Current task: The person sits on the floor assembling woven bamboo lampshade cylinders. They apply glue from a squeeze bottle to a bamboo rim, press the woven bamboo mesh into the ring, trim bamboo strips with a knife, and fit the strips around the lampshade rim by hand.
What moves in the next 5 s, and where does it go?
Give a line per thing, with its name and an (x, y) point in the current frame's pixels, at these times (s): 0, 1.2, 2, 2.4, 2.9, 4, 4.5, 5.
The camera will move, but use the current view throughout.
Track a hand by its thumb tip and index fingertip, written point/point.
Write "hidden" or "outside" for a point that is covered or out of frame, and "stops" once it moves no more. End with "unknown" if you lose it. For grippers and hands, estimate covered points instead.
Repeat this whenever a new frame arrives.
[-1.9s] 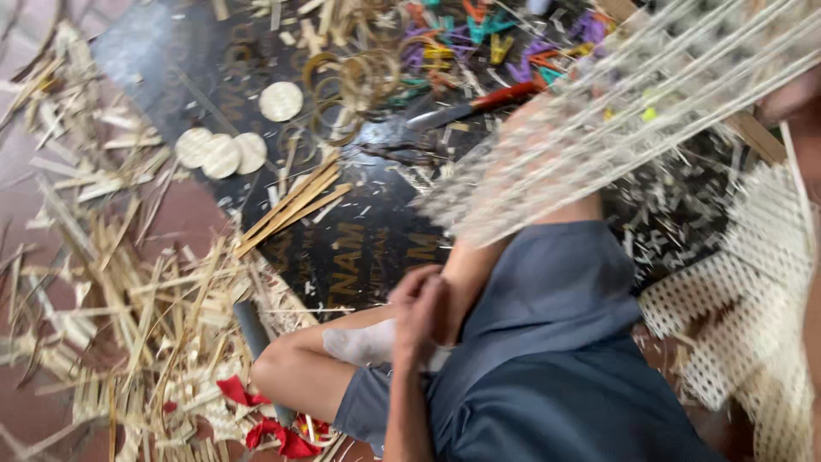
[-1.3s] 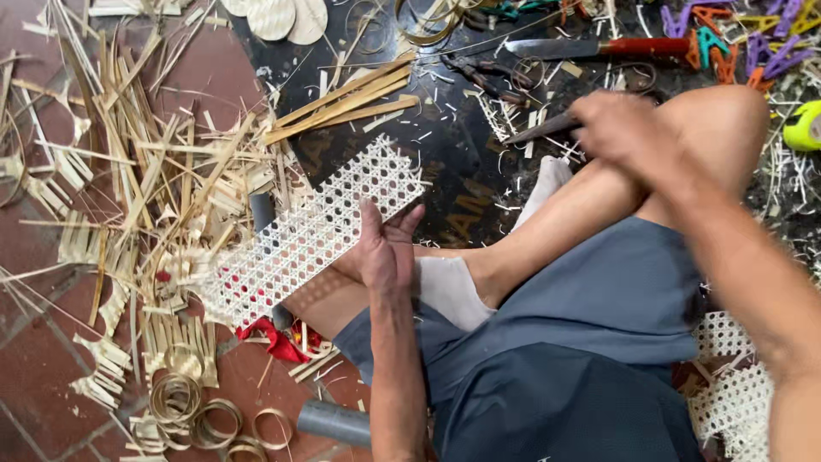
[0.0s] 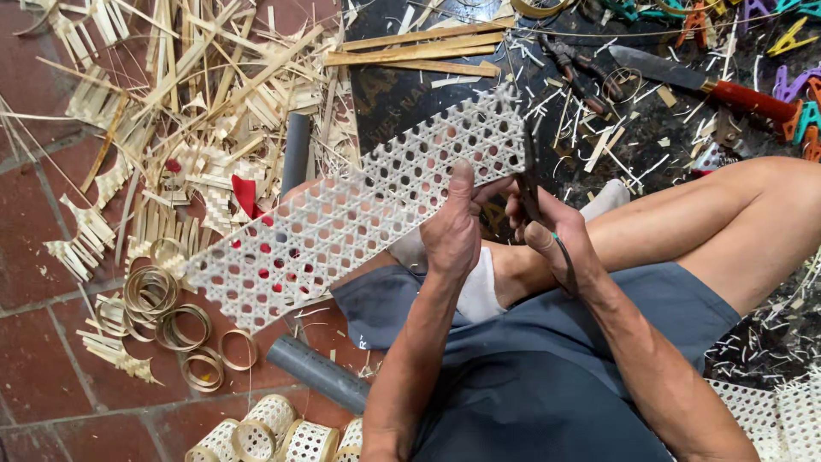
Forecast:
woven bamboo mesh strip: (359, 212) (379, 199) (440, 246) (448, 252) (469, 262) (430, 229) (421, 228) (426, 218)
dark metal scissors: (529, 180) (547, 123) (579, 126) stops
left hand: (461, 169)/(491, 157) (449, 190)/(455, 175) (342, 224)/(418, 182) (420, 227)/(423, 198) (471, 312)/(471, 257) (440, 259)/(449, 238) (413, 249)/(424, 231) (432, 270)/(371, 226)
right hand: (531, 230)/(508, 194) (564, 149)/(569, 128) (514, 301)/(500, 279) (483, 265)/(486, 253) (497, 232)/(477, 229) (449, 255)/(435, 206) (453, 251)/(441, 196) (454, 252)/(454, 242)

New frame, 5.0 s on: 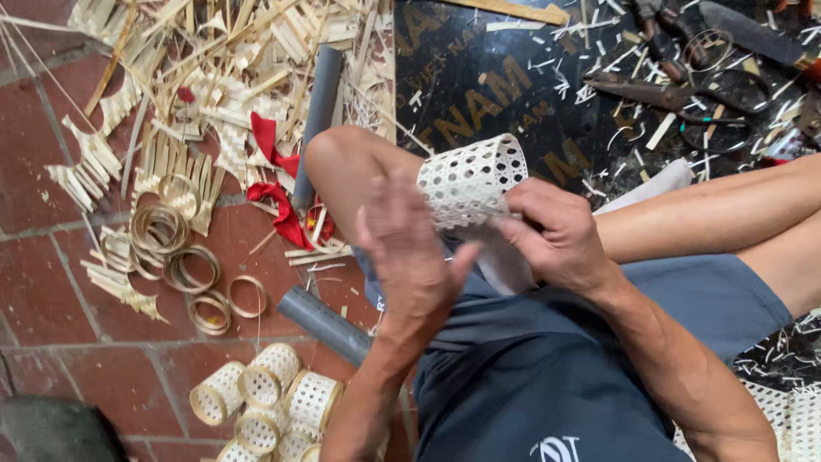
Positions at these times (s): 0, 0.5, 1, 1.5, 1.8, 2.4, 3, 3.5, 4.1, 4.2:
woven bamboo mesh strip: (471, 182) (461, 193) (451, 185) (445, 209) (450, 206) (445, 202) (459, 195) (464, 206) (458, 216) (459, 218)
bamboo rim ring: hidden hidden hidden hidden outside (637, 42) (494, 195) (468, 205) (458, 215) (458, 216)
left hand: (471, 240)/(414, 186) (462, 202)/(459, 152) (461, 210)/(431, 150) (463, 247)/(418, 173) (472, 244)/(418, 171) (469, 238)/(417, 170) (482, 227)/(423, 161) (490, 232)/(426, 179) (482, 243)/(427, 195) (482, 242)/(427, 195)
right hand: (497, 223)/(499, 212) (478, 205)/(472, 202) (460, 199)/(470, 159) outside outside (710, 81)/(686, 68) (551, 157)/(519, 167) (494, 168)/(483, 167) (472, 179)/(462, 182) (470, 177)/(460, 184)

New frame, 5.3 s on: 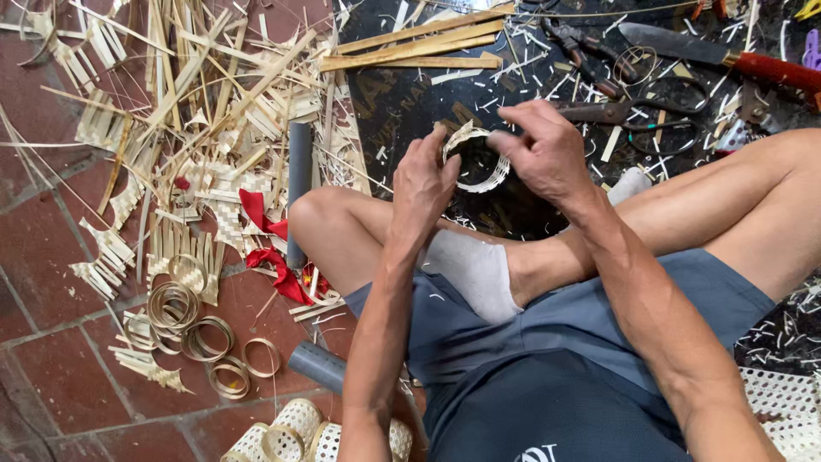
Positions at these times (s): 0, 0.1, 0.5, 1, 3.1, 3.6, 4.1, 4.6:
woven bamboo mesh strip: (477, 159) (476, 159) (477, 152) (478, 141) (463, 143) stops
bamboo rim ring: (475, 157) (473, 156) (476, 149) (477, 138) hidden hidden hidden hidden
bamboo rim ring: (260, 357) (260, 357) (260, 357) (260, 357) (244, 304) (327, 274) (475, 240) (494, 223)
left hand: (451, 159)/(443, 133) (451, 153)/(452, 128) (450, 144)/(458, 122) (451, 127)/(462, 107) (242, 329)/(243, 324) (284, 324)/(293, 314) (429, 256)/(437, 236) (449, 235)/(456, 214)
right hand: (496, 133)/(503, 113) (491, 140)/(495, 120) (494, 121)/(493, 118) (485, 106)/(477, 102) unknown

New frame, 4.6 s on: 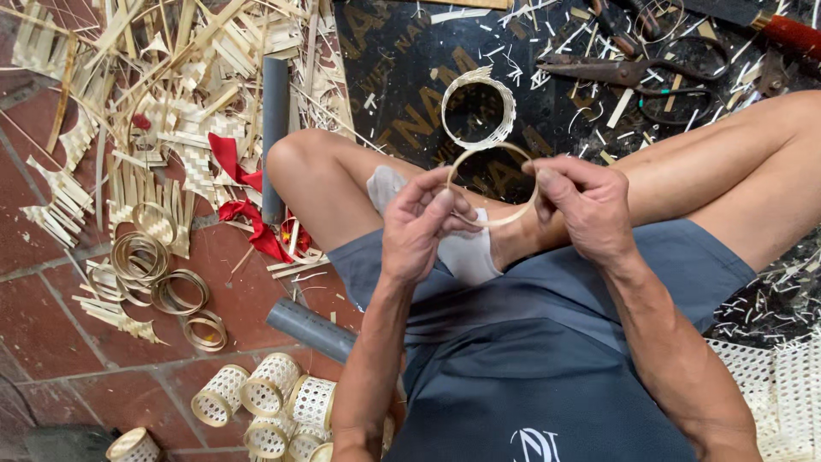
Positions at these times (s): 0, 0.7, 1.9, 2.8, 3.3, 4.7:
woven bamboo mesh strip: (478, 110) (484, 108) (466, 83) (464, 80) (468, 76) (478, 73)
bamboo rim ring: (493, 185) (482, 107) (465, 82) (464, 80) (468, 75) (478, 74)
left hand: (444, 195)/(453, 173) (445, 100)/(445, 80) (451, 49)/(465, 43) (438, 79)/(434, 52) (441, 52)/(441, 42) (456, 29)/(454, 40)
right hand: (544, 175)/(528, 173) (517, 79)/(513, 65) (489, 39)/(490, 38) (483, 66)/(491, 45) (494, 38)/(489, 18) (481, 33)/(478, 26)

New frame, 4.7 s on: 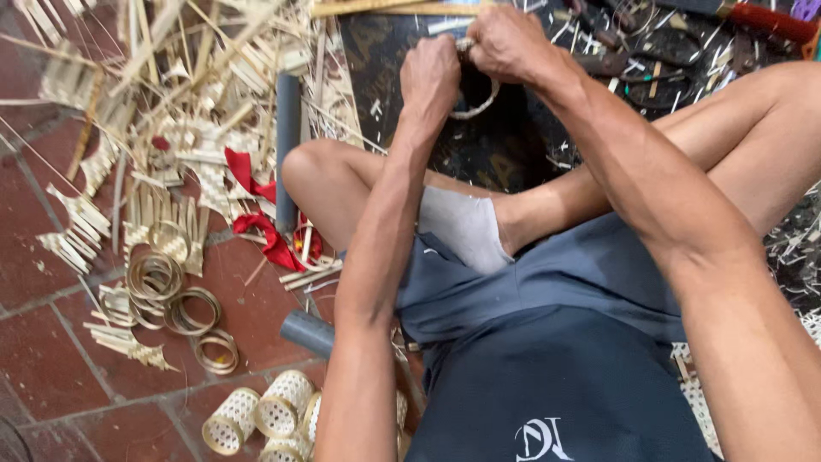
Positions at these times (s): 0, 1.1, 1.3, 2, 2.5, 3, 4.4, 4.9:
woven bamboo mesh strip: (472, 81) (471, 81) (470, 82) (465, 81) (464, 79) (474, 43) (475, 102) (474, 97)
bamboo rim ring: (472, 80) (471, 81) (470, 81) (464, 86) (464, 82) (481, 89) (474, 106) (472, 101)
left hand: (449, 44)/(448, 55) (452, 47)/(451, 59) (450, 46)/(449, 57) (440, 102)/(434, 88) (433, 101)/(426, 84) (440, 117)/(432, 101) (443, 115)/(445, 112) (391, 117)/(391, 108)
right hand: (472, 43)/(469, 38) (471, 41)/(472, 24) (469, 44)/(471, 34) (497, 82)/(498, 80) (504, 70)/(502, 76) (511, 88)/(524, 70) (505, 107)/(502, 107) outside

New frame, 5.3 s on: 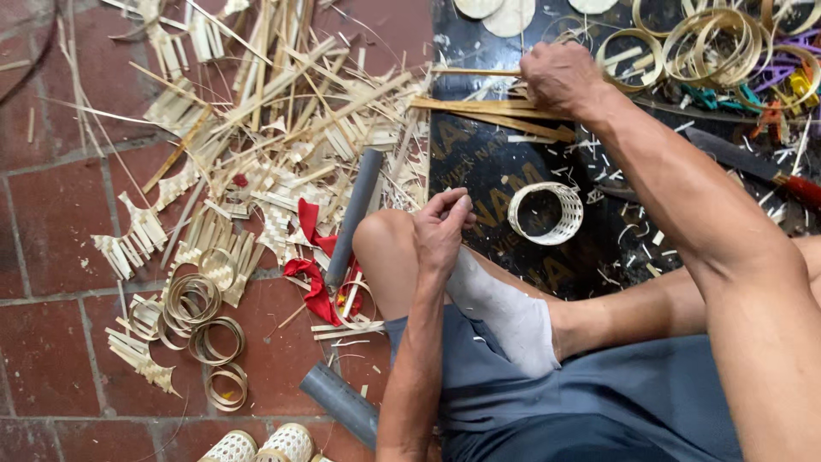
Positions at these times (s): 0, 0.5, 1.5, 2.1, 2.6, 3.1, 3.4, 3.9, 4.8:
flat bamboo strip: (494, 72) (442, 150) (623, 282) (582, 280) (560, 271) (544, 279) (542, 297) (537, 301) (546, 353)
knife with red handle: (770, 173) (770, 173) (697, 338) (652, 377) (635, 374) (629, 395) (631, 425) (623, 420) (610, 412)
left hand: (462, 199)/(463, 191) (404, 140)/(426, 123) (586, 273)/(599, 256) (604, 318)/(608, 305) (600, 328)/(600, 314) (596, 366)/(598, 344) (598, 401)/(600, 375) (594, 401)/(600, 375) (584, 388)/(582, 374)
right hand: (524, 68)/(531, 70) (508, 179)/(500, 177) (723, 319)/(651, 261) (679, 377)/(616, 312) (667, 381)/(604, 323) (658, 426)/(600, 361) outside/(606, 394) (664, 449)/(589, 384) (624, 430)/(595, 372)

